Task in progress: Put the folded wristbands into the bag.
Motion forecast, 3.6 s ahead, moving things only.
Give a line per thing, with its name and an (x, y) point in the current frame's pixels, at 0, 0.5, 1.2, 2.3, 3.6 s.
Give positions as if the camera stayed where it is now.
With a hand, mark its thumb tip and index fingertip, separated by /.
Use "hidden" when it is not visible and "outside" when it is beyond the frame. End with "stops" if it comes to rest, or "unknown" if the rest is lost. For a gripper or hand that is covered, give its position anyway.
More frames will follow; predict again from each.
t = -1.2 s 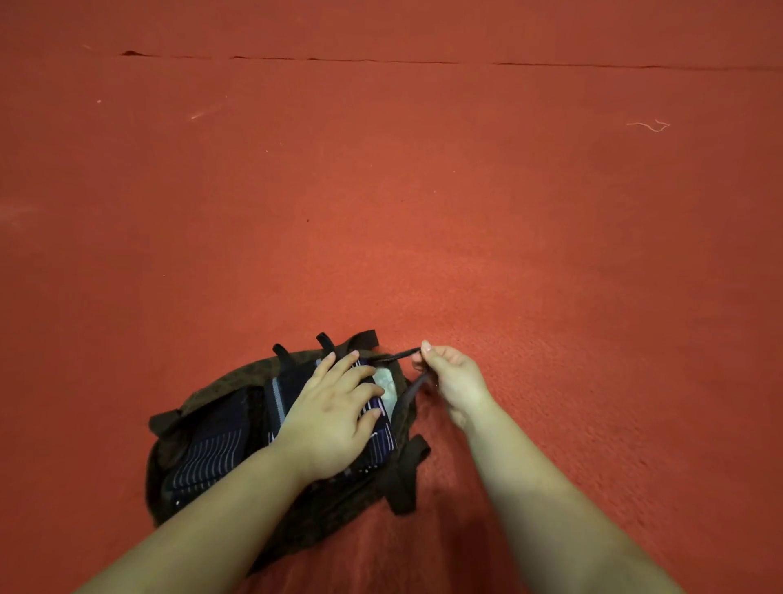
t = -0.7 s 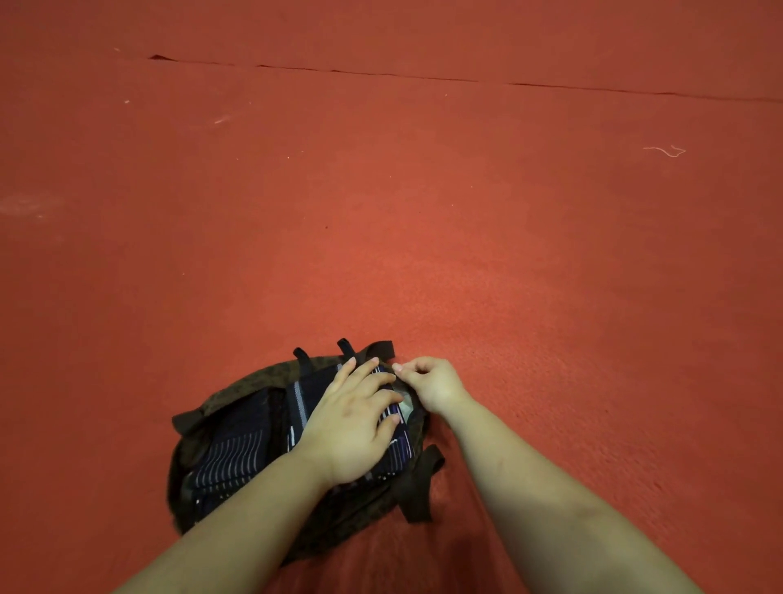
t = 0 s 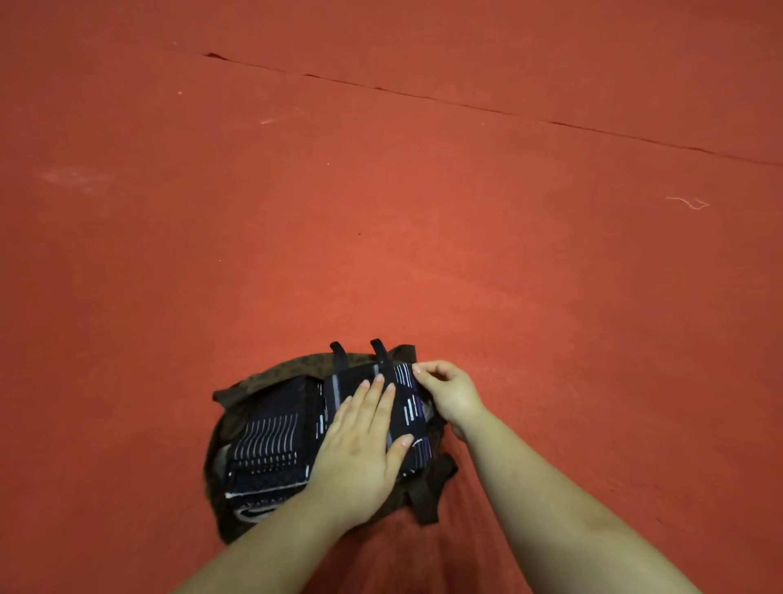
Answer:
leopard-print tote bag: (321, 441) (319, 436) (330, 450) (315, 479) (528, 552)
stack of folded navy wristbands with grey stripes: (377, 416) (373, 412) (378, 418) (373, 412) (596, 525)
left hand: (410, 437)/(391, 369) (400, 408)/(385, 363) (219, 466)/(202, 473) (77, 354)/(102, 404) (390, 382)/(377, 383)
right hand: (411, 368)/(410, 372) (424, 333)/(426, 353) (434, 406)/(450, 406) (524, 321)/(545, 368) outside

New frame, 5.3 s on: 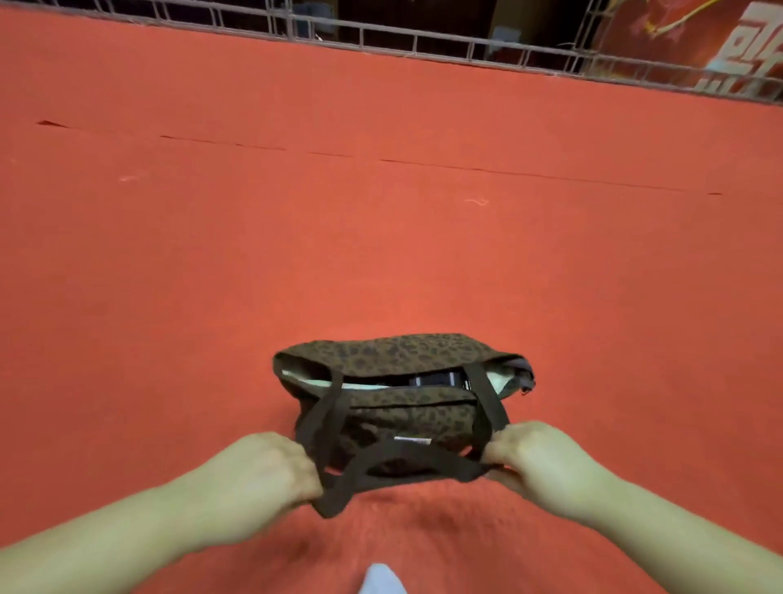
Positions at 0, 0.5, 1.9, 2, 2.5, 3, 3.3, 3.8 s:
leopard-print tote bag: hidden (401, 417) (398, 399) (398, 398) (416, 391) (595, 423) outside outside

